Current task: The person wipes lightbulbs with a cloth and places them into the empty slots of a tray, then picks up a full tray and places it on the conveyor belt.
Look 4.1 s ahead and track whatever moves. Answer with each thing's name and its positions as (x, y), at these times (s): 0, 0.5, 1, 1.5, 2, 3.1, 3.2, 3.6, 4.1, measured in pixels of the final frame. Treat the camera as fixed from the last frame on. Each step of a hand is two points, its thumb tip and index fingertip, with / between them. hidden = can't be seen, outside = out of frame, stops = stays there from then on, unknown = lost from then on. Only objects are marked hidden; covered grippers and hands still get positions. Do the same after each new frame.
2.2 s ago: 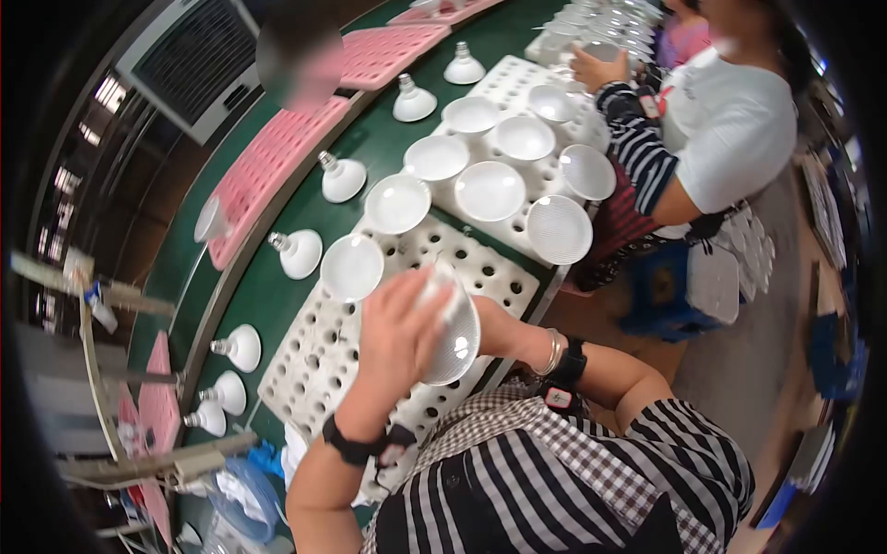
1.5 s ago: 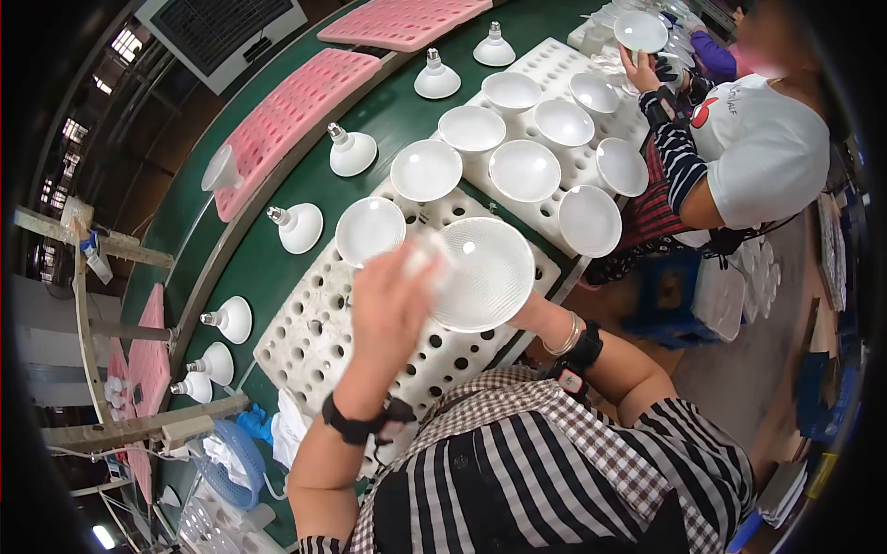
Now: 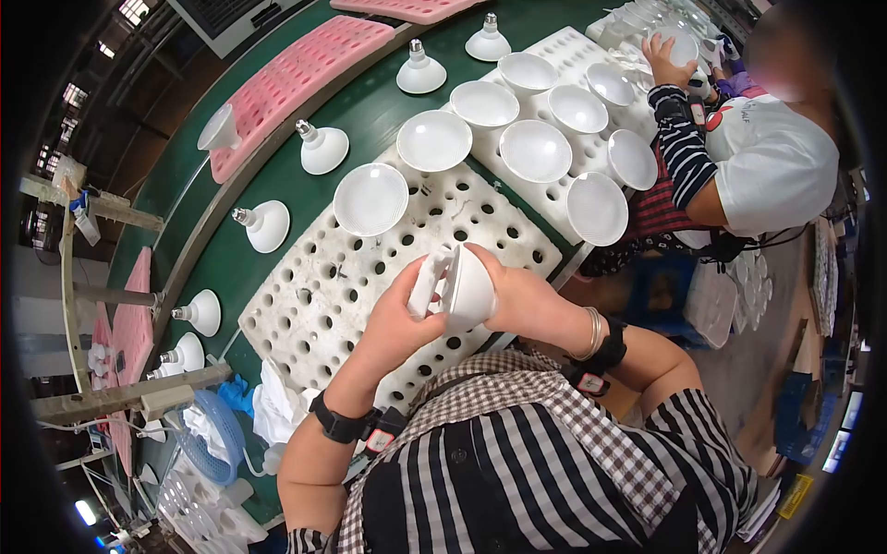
white lightbulb: (468, 288) (470, 330) (470, 346) (469, 311) (480, 279) (468, 288) (463, 290) (467, 267) (467, 282)
small white cloth: (428, 281) (439, 313) (446, 320) (412, 273) (429, 266) (447, 232) (438, 238) (433, 270) (424, 270)
left hand: (448, 313)/(435, 256) (450, 344)/(444, 283) (448, 361)/(452, 291) (420, 270)/(427, 251) (448, 289)/(436, 243) (457, 258)/(457, 225) (445, 257)/(445, 228) (442, 292)/(433, 248) (443, 285)/(434, 240)
right hand: (481, 316)/(470, 248) (487, 354)/(467, 283) (476, 382)/(454, 302) (474, 360)/(463, 275) (476, 324)/(458, 289) (471, 308)/(464, 242) (470, 308)/(464, 238) (492, 276)/(477, 219) (499, 281)/(465, 233)

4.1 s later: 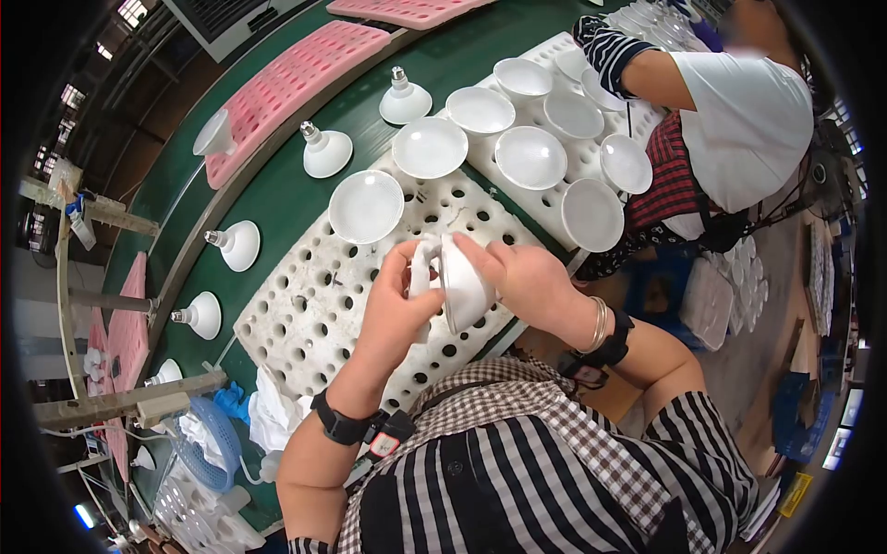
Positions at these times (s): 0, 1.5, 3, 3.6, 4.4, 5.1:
white lightbulb: (464, 284) (459, 265) (437, 286) (408, 332) (459, 230) (419, 281)
small white cloth: (421, 273) (403, 268) (372, 269) hidden hidden (327, 265)
left hand: (441, 287)/(431, 243) (429, 299)/(420, 249) (388, 280)/(381, 258) (409, 308)/(391, 303) (369, 347)/(354, 322) (341, 297)/(335, 268)
right hand: (496, 283)/(462, 236) (481, 294)/(469, 212) (480, 301)/(446, 251) (435, 323)/(420, 288) (497, 203)/(459, 199) (439, 245)/(413, 241)

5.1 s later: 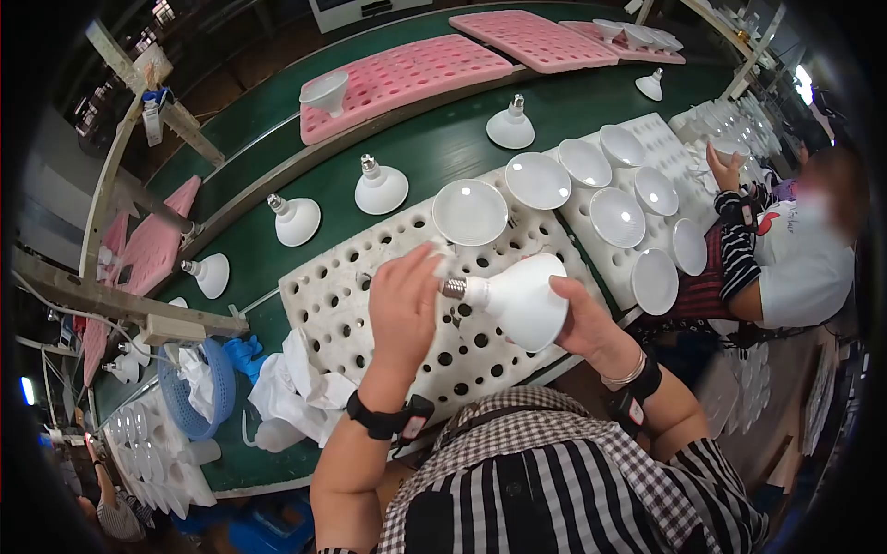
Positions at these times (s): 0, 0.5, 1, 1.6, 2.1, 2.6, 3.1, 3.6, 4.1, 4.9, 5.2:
white lightbulb: (521, 299) (505, 297) (517, 290) (503, 283) (530, 284) (523, 287) (540, 273) (544, 278) (558, 272) (419, 152) (396, 150)
small white cloth: (439, 259) (414, 271) (474, 252) (410, 242) (516, 260) (430, 239) (516, 240) (461, 235) (503, 250) (292, 191) (296, 184)
left hand: (442, 292)/(447, 264) (446, 275)/(444, 261) (474, 278)/(475, 242) (439, 241)/(443, 238) (501, 271)/(501, 242) (459, 248)/(456, 233) (500, 265)/(503, 230) (446, 215)/(461, 215) (540, 273)/(526, 239) (313, 187)/(304, 185) (312, 183)/(303, 181)
right hand: (556, 275)/(519, 264) (552, 288)/(513, 245) (565, 251)/(502, 252) (556, 288)/(524, 232) (574, 239)/(511, 244) (564, 245)/(494, 266) (580, 240)/(516, 249) (582, 236)/(517, 256) (568, 240)/(515, 252) (569, 265)/(541, 275) (562, 256)/(538, 265)

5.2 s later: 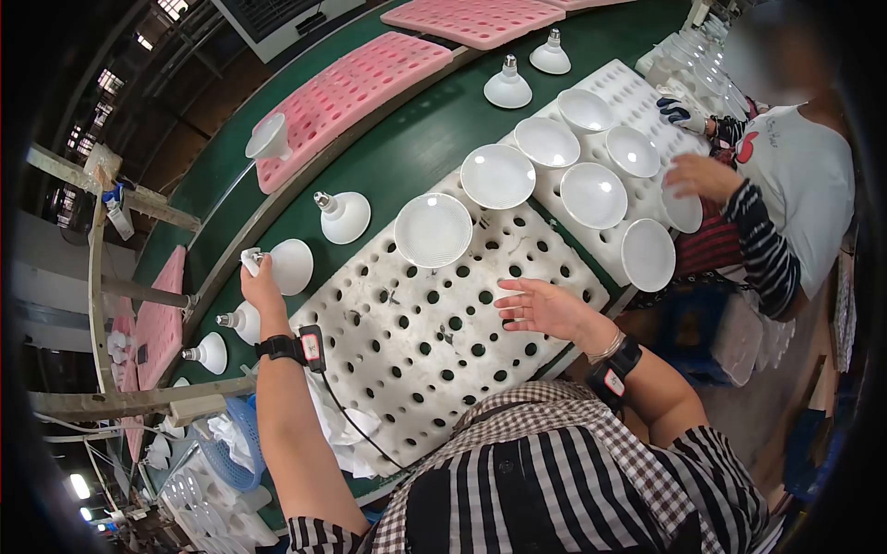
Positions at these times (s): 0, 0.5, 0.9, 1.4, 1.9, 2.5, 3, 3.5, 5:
white lightbulb: (286, 266) (298, 289) stops
white lightbulb: (432, 230) (431, 232) (420, 237) (454, 268) (480, 293) (500, 294) (509, 287) (529, 319) (539, 281)
small white cloth: (251, 260) (272, 299) (350, 329) (538, 280) (445, 251) (494, 277) (499, 269) (538, 276) (543, 252)
left hand: (264, 256)/(257, 253) (264, 289)/(266, 284) (349, 337)/(346, 322) (524, 314)/(542, 281) (470, 268)/(458, 244) (521, 307)/(487, 260) (523, 299)/(492, 247) (545, 299)/(528, 250) (556, 280)/(548, 232)
right hand: (520, 280)/(499, 289) (447, 267)/(454, 231) (430, 249)/(433, 225) (459, 297)/(446, 268) (521, 319)/(507, 286) (534, 301)/(528, 262) (553, 276)/(537, 236) (556, 325)/(531, 281) (566, 280)/(553, 236)

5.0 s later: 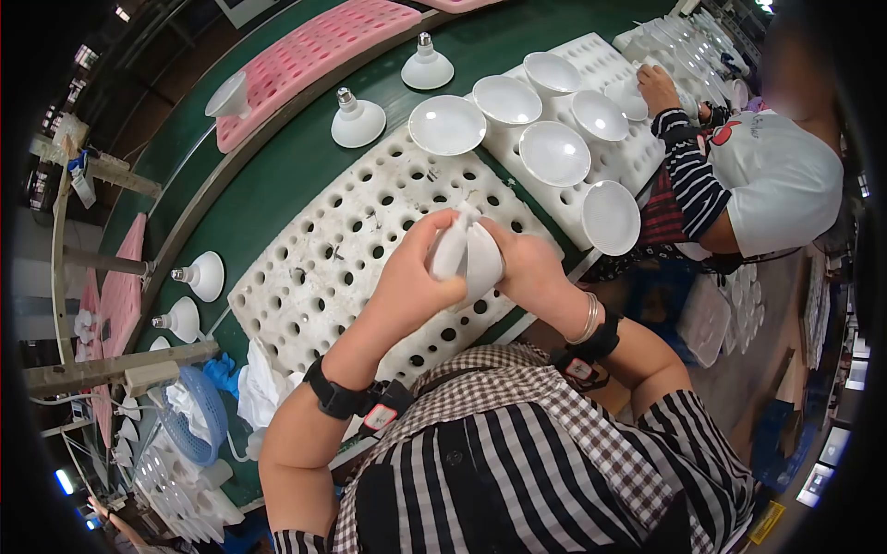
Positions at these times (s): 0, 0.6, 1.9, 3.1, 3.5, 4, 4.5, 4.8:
white lightbulb: (475, 262) (475, 269) (482, 222) (521, 248) (528, 250) (521, 217) (514, 202) (484, 237)
small white cloth: (450, 244) (449, 220) (412, 213) (412, 188) (431, 180) (448, 192) hidden hidden
left hand: (462, 277)/(460, 220) (459, 250)/(456, 203) (420, 235)/(416, 209) (424, 211)/(423, 181) (444, 200)/(441, 175) (448, 206)/(445, 174) (486, 216)/(445, 178) (504, 252)/(479, 204)
right hand: (487, 271)/(474, 222) (491, 268)/(479, 222) (497, 237)/(496, 177) (520, 242)/(498, 196) (525, 233)/(508, 206) (530, 214)/(526, 195) (553, 227)/(550, 192) (497, 243)/(512, 225)

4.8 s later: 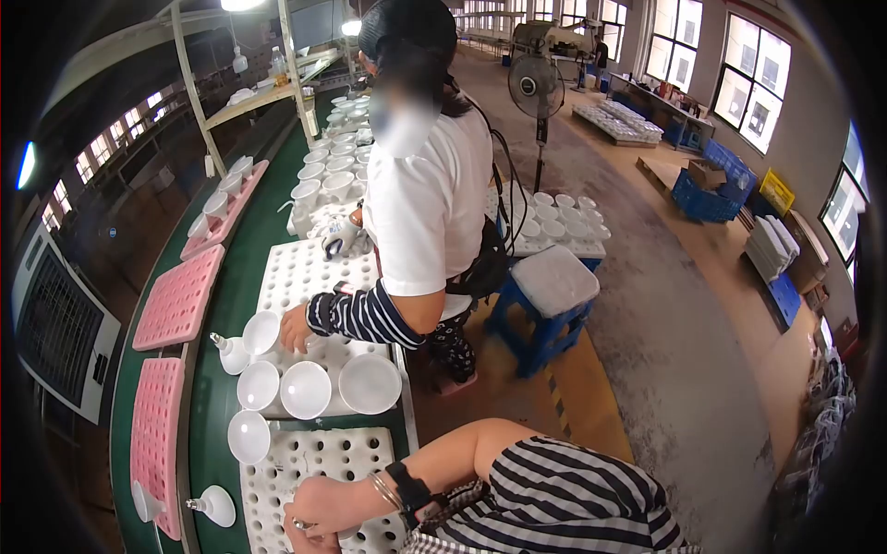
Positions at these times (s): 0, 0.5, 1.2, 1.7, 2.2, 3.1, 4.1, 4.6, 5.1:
white lightbulb: (312, 528) (299, 539) (262, 512) (275, 536) (273, 517) (281, 531) (220, 548) outside outside
small white cloth: hidden hidden (252, 519) (261, 536) (250, 530) (272, 532) outside outside outside
left hand: (332, 520)/(297, 509) (297, 539)/(283, 533) (264, 529)/(246, 517) (274, 530)/(264, 520) (249, 529)/(249, 518) (268, 522)/(273, 516) (214, 547)/(215, 548) outside outside
right hand: (315, 529)/(311, 513) (303, 545)/(263, 514) (286, 484)/(274, 476) (284, 475)/(290, 512) (281, 468)/(277, 483) (290, 472)/(293, 511) (278, 461)/(274, 433) (260, 450)/(265, 432) (257, 465)/(245, 444)

